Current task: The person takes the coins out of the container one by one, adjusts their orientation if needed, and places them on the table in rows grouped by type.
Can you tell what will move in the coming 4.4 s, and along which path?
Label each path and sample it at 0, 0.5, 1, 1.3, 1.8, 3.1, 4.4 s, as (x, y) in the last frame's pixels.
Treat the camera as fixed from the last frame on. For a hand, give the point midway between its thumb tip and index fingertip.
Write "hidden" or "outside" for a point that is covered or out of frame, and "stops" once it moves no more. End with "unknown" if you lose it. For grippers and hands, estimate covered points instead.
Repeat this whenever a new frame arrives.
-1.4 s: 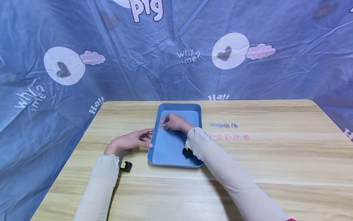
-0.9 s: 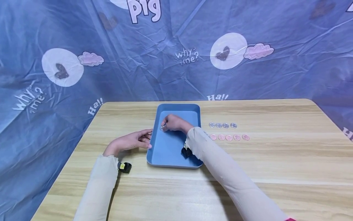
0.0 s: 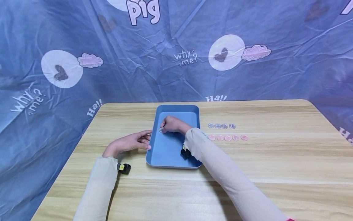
silver coin: (161, 130) (161, 130) (162, 129) (162, 129) (163, 130) (196, 110) (240, 125)
right hand: (164, 131) (165, 132) (166, 130) (166, 131) (166, 129) (201, 110) (246, 125)

